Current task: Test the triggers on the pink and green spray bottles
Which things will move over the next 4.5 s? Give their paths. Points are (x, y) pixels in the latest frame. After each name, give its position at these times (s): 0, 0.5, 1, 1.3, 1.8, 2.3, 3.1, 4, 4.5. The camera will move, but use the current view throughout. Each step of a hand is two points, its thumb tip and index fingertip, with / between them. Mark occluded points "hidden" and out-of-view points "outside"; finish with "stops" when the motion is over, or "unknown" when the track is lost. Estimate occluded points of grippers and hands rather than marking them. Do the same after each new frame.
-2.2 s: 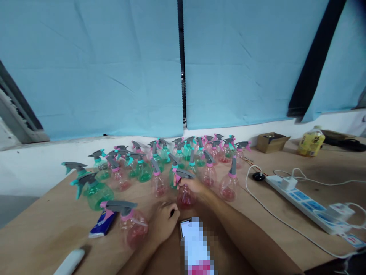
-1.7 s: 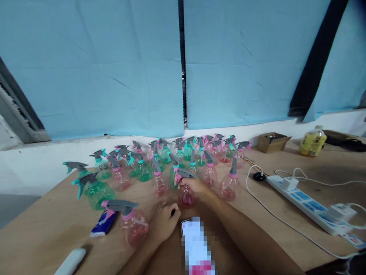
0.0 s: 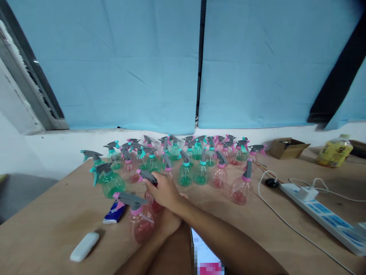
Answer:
pink spray bottle: (169, 173) (168, 175) (175, 183) (187, 184) (195, 187) (198, 192) stops
right hand: (145, 182)/(149, 183) (164, 169)/(163, 161) (177, 172)/(172, 172) (192, 175)/(190, 175) (193, 171)/(196, 159) (191, 183)/(184, 182) (195, 182)/(191, 182) (193, 182)/(184, 179) (193, 182)/(186, 181)

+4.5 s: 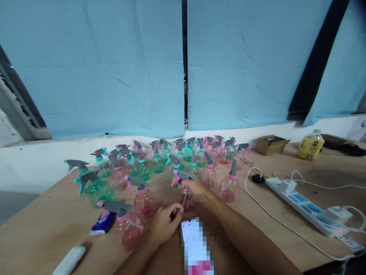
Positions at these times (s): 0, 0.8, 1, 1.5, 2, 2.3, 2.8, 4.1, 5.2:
pink spray bottle: (187, 194) (181, 192) (175, 191) (162, 185) (158, 182) stops
green spray bottle: (176, 171) (176, 171) (176, 171) (176, 171) (176, 171) (175, 176) (175, 176) (185, 192) (186, 192)
left hand: (181, 210)/(183, 215) (181, 211)/(183, 214) (181, 210)/(183, 214) (178, 208)/(181, 205) (176, 204)/(175, 193) (177, 204)/(175, 192) (178, 205)/(177, 194) (176, 203)/(176, 201) (176, 204)/(178, 205)
right hand: (182, 185)/(175, 184) (179, 188)/(175, 183) (177, 189)/(175, 180) (174, 193)/(169, 180) (179, 183)/(176, 171) (178, 183)/(178, 171) (174, 180)/(181, 169) (181, 181)/(177, 182) (183, 183)/(177, 182)

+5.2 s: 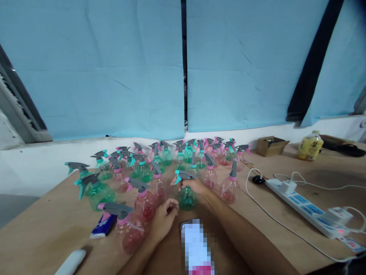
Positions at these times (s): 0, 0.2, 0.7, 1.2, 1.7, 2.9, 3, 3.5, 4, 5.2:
green spray bottle: (187, 194) (187, 194) (186, 194) (185, 190) (180, 183) (176, 175) stops
green spray bottle: (193, 170) (193, 170) (193, 170) (193, 170) (193, 170) (193, 170) (193, 170) (193, 170) (192, 174) (193, 195)
left hand: (177, 206)/(178, 207) (177, 207)/(179, 211) (177, 208)/(179, 212) (177, 208)/(180, 212) (179, 208)/(181, 212) (179, 208)/(181, 214) (180, 209)/(181, 214) (180, 208)/(182, 214) (180, 208)/(182, 214) (180, 205)/(179, 213)
right hand: (183, 184)/(177, 183) (184, 185)/(178, 184) (182, 184)/(178, 185) (182, 184)/(181, 171) (178, 184)/(183, 172) (181, 186)/(179, 186) (183, 185)/(180, 185) (192, 177)/(188, 168) (189, 172)/(195, 165) (184, 186)/(176, 181)

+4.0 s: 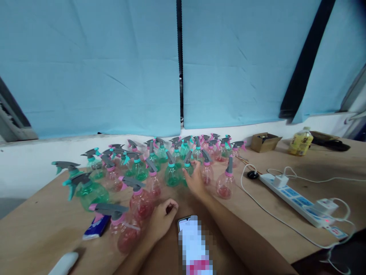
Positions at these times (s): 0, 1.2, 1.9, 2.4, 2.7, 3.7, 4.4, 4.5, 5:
green spray bottle: (188, 171) (188, 194) (190, 194) (190, 194) (190, 194) (190, 187) (191, 175) (191, 175) (189, 171)
right hand: (185, 170)/(191, 162) (180, 183)/(172, 179) (181, 183)/(173, 180) (181, 182)/(174, 180) (181, 183)/(174, 180) (184, 176)/(186, 163) (185, 179)/(193, 162) (186, 178)/(192, 162) (189, 179)/(188, 165)

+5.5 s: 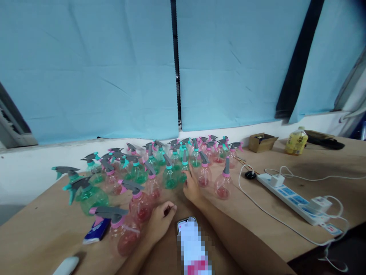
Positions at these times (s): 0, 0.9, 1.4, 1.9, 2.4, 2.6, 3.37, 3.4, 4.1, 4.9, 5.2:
pink spray bottle: (204, 173) (205, 172) (203, 173) (197, 184) (191, 191) (188, 193) (187, 194) (187, 194) (187, 194) (187, 194) (190, 188)
right hand: (189, 185)/(182, 172) (204, 170)/(214, 157) (201, 172)/(207, 160) (191, 173)/(198, 162) (184, 182)/(177, 178) (183, 184)/(178, 183) (183, 185)/(177, 185) (183, 185)/(177, 185) (183, 185)/(177, 186) (182, 185)/(175, 183) (187, 178)/(185, 171)

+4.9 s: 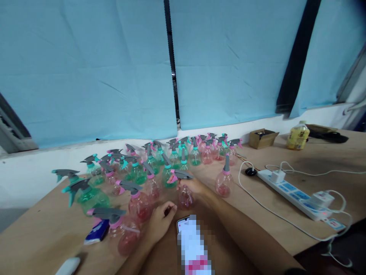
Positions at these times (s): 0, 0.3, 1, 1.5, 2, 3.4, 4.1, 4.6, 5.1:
pink spray bottle: (185, 193) (189, 186) (202, 174) (203, 169) stops
pink spray bottle: (224, 182) (224, 182) (224, 182) (224, 182) (224, 182) (195, 194) (188, 195) stops
right hand: (181, 184)/(173, 182) (185, 177)/(183, 170) (198, 178)/(202, 161) (202, 180)/(205, 162) (201, 177)/(205, 163) (187, 184)/(186, 181) (181, 188)/(176, 185) (182, 188)/(177, 187) (182, 189)/(180, 189)

